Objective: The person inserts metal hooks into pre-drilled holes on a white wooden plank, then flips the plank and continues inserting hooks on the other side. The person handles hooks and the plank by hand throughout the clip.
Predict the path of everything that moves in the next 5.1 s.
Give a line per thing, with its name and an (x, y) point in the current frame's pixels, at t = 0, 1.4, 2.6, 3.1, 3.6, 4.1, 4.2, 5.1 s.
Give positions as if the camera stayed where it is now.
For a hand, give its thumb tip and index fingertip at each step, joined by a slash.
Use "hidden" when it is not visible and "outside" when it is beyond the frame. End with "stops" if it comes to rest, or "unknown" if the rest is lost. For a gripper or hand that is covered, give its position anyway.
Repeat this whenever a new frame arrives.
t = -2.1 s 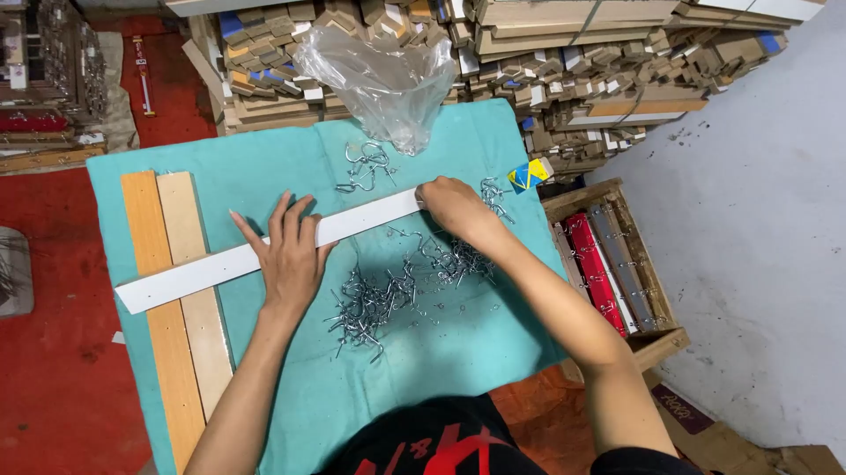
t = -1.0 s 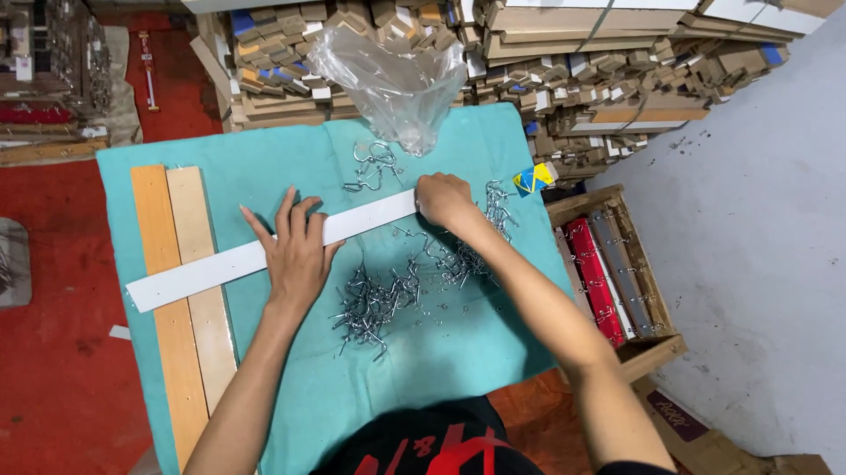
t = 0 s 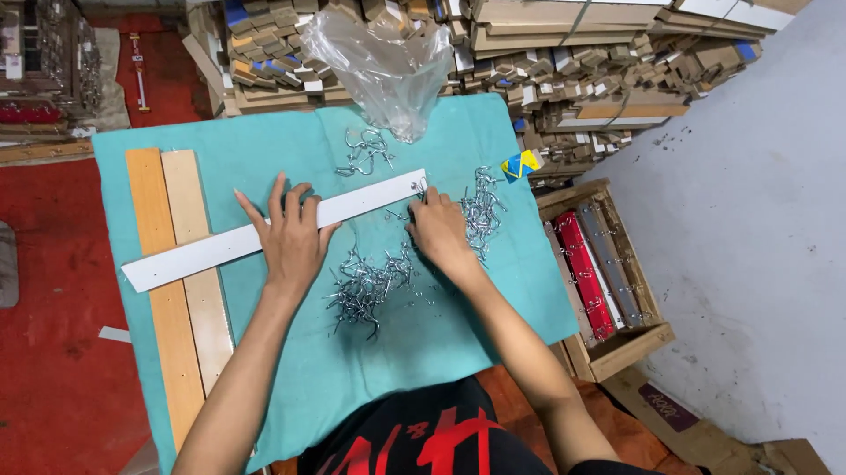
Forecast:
right hand: (412, 227)/(415, 212) (364, 207)/(377, 222) (369, 207)/(375, 216) (369, 206)/(377, 217) (370, 203)/(370, 208) (375, 207)/(378, 211) (366, 201)/(367, 203) (360, 199)/(360, 212)

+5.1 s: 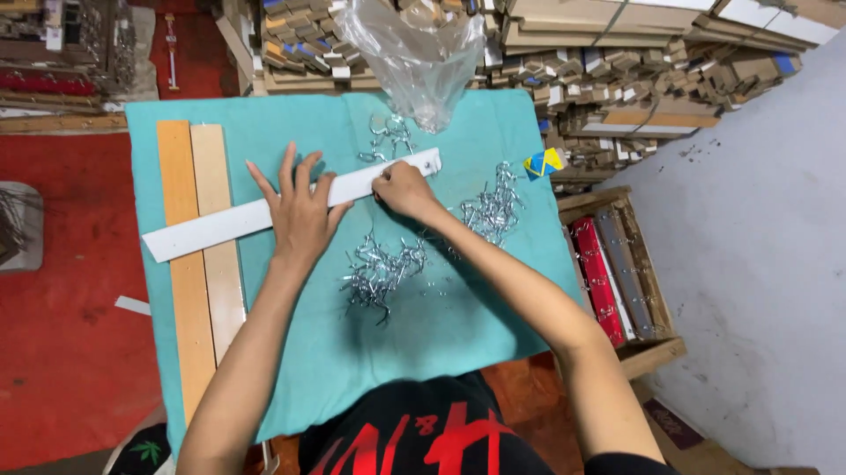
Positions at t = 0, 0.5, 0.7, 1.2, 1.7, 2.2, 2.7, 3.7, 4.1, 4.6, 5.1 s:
white wooden plank: (293, 205) (338, 182) (338, 183) (338, 182) (339, 183) (353, 189) (365, 192) (367, 190) (365, 191) (361, 187) (358, 185)
metal hook: (432, 165) (463, 144) (463, 145) (464, 145) (464, 145) (471, 151) (473, 135) (479, 141) (475, 139) (475, 139) (465, 127)
metal hook: (386, 174) (416, 159) (417, 161) (417, 160) (417, 160) (430, 171) (430, 156) (438, 167) (435, 164) (435, 164) (428, 154)
metal hook: hidden hidden hidden hidden (430, 200) (397, 209) (393, 204) (389, 199) (387, 197) (383, 190) (381, 192)
left hand: (348, 203)/(330, 177) (332, 196)/(319, 173) (331, 198)/(319, 174) (334, 198)/(320, 174) (334, 198)/(319, 174) (348, 193)/(333, 183) (362, 205)/(339, 191) (365, 207)/(351, 188) (364, 207)/(350, 190) (359, 204)/(347, 184) (361, 202)/(346, 182)
right hand: (380, 183)/(378, 197) (407, 171)/(413, 181) (409, 228)/(412, 230) (414, 274)/(416, 246) (442, 205)/(429, 218) (398, 207)/(395, 224) (394, 205)/(391, 211) (395, 201)/(402, 209) (391, 196)/(396, 211) (385, 190)/(383, 206) (388, 193)/(390, 199)

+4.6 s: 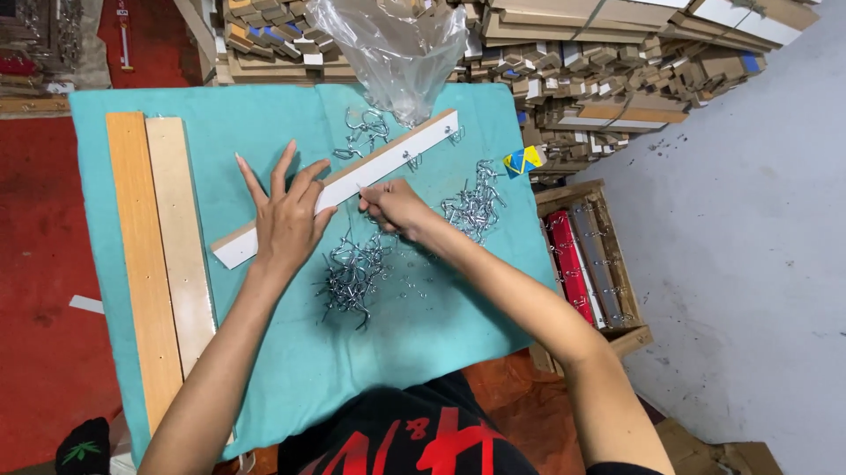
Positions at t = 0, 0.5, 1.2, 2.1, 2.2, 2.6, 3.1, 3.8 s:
white wooden plank: (338, 189) (335, 186) (342, 189) (359, 184) (356, 184) (360, 186) stops
metal hook: (453, 133) (447, 126) (455, 139) (475, 136) (473, 135) (475, 145) (480, 140) (481, 137)
metal hook: (412, 160) (408, 152) (414, 164) (433, 156) (431, 156) (433, 166) (440, 161) (441, 160)
metal hook: (361, 190) (358, 191) (355, 193) (384, 177) (381, 177) (384, 188) (391, 183) (394, 184)
metal hook: hidden hidden hidden (368, 221) (367, 218) (379, 218) (353, 218) (345, 226)
left hand: (336, 206)/(323, 186) (338, 204)/(321, 183) (344, 204)/(327, 190) (319, 211)/(297, 199) (314, 221)/(297, 201) (302, 225)/(302, 203) (316, 221)/(313, 203) (317, 220)/(315, 200)
right hand: (364, 191)/(361, 208) (366, 193)/(369, 198) (355, 178)/(352, 205) (369, 232)/(376, 232) (368, 231)/(375, 231) (379, 226)/(379, 220) (368, 209)/(351, 211) (345, 231)/(347, 246)

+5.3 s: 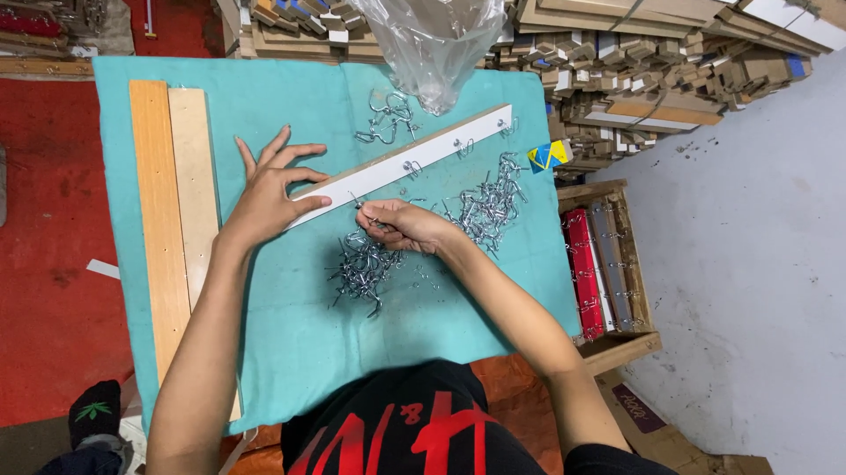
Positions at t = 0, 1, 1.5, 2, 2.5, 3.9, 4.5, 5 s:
white wooden plank: (386, 172) (387, 173) (385, 172) (385, 169) (385, 172) (397, 156) stops
metal hook: (463, 148) (463, 148) (463, 148) (462, 142) (461, 146) (474, 132) (476, 131) (479, 140)
metal hook: (412, 169) (412, 169) (412, 169) (411, 164) (410, 166) (426, 149) (426, 149) (430, 159)
metal hook: (358, 205) (358, 205) (355, 202) (353, 194) (352, 197) (368, 173) (369, 176) (372, 182)
left hand: (335, 202)/(332, 183) (338, 199)/(334, 188) (335, 197)/(334, 186) (332, 197)/(332, 181) (332, 204)/(331, 187) (312, 193)/(306, 179) (318, 192)/(309, 183) (322, 193)/(313, 185)
right hand: (363, 206)/(364, 223) (361, 207)/(363, 221) (359, 204)/(359, 214) (357, 198)/(354, 204) (352, 200)/(352, 207) (375, 183)/(360, 193) (355, 235)/(362, 232) (375, 219)/(369, 194)

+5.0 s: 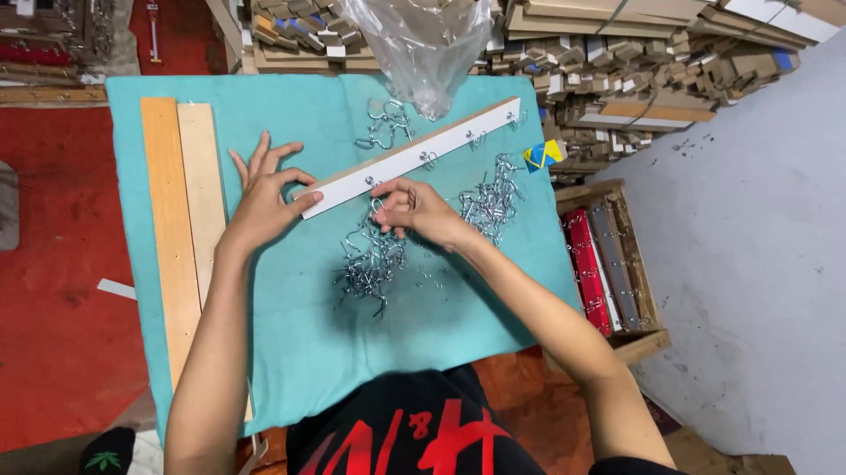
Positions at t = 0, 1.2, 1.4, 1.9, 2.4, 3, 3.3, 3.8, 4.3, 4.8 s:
metal hook: (407, 199) (338, 218) (343, 212) (340, 212) (326, 218) (329, 215) (329, 215) (325, 224) (324, 212) (316, 202)
right hand: (378, 219)/(372, 196) (346, 221)/(344, 234) (347, 221)/(344, 232) (343, 224)/(339, 211) (327, 225)/(322, 236) (335, 217)/(328, 234) (335, 220)/(330, 237) (322, 216)/(321, 234) (319, 211)/(316, 221) (315, 201)/(308, 212)

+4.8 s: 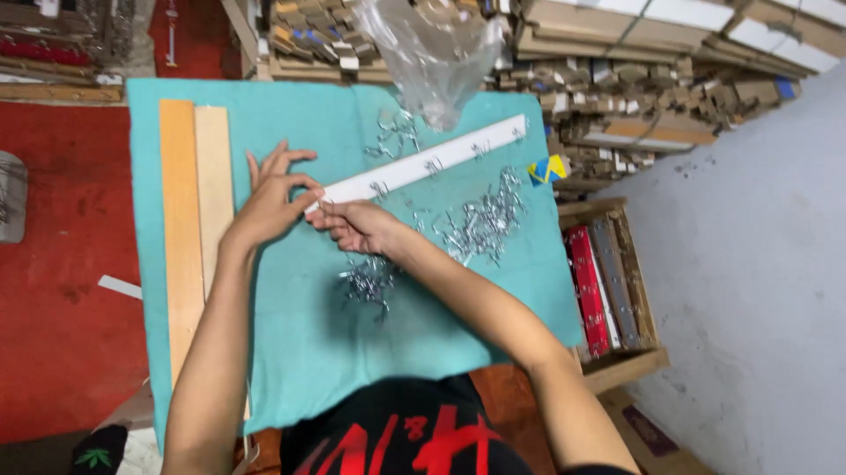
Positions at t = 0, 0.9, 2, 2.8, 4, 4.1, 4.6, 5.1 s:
white wooden plank: (414, 169) (347, 178) (317, 188) stops
metal hook: (520, 132) (473, 164) (453, 190) stops
metal hook: (481, 148) (425, 178) (403, 198) hidden hidden hidden (402, 194) hidden
metal hook: (434, 166) (369, 189) (346, 211) stops
metal hook: (379, 189) (303, 207) hidden (271, 221) stops
metal hook: (321, 206) (236, 223) (202, 226) stops
left hand: (322, 194)/(323, 195) (235, 200)/(231, 195) (348, 200)/(345, 175) (400, 239)/(414, 232) (416, 233)/(414, 227) (415, 233)/(414, 226) (409, 226)/(409, 218) (439, 238)/(437, 232)
right hand: (321, 205)/(313, 215) (482, 155)/(480, 147) (453, 243)/(451, 229) (453, 257)/(452, 247) (456, 259)/(456, 252) (452, 261)/(453, 256) (447, 236)/(447, 237) (443, 238)/(451, 218)

